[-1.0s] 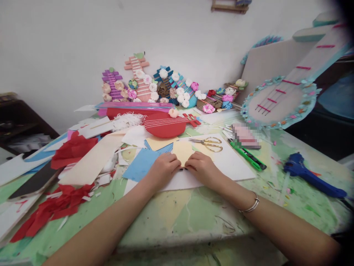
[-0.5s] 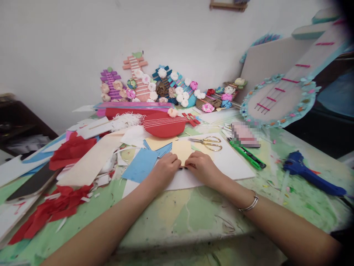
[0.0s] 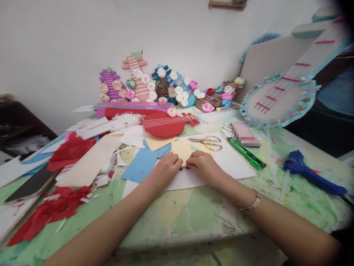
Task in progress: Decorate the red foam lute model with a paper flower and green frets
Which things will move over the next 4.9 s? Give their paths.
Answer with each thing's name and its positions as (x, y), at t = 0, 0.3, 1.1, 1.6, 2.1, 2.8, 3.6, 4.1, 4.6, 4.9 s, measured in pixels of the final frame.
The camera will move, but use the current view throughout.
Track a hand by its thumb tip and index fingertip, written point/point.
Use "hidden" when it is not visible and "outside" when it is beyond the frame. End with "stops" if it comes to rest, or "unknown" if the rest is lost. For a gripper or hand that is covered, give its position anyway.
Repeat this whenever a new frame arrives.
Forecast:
left hand: (182, 165)/(178, 170) (181, 166)/(179, 170) (175, 165)/(175, 170) (178, 164)/(178, 170) (182, 166)/(181, 169) (183, 166)/(180, 171) (180, 163)/(177, 168) stops

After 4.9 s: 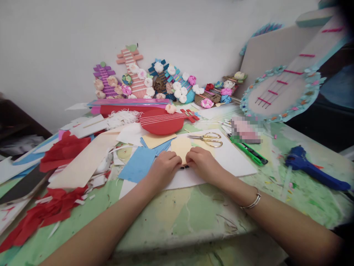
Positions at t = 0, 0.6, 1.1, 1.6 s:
left hand: (181, 162)/(179, 167) (179, 159)/(175, 166) (180, 168)/(172, 170) (178, 171)/(172, 170)

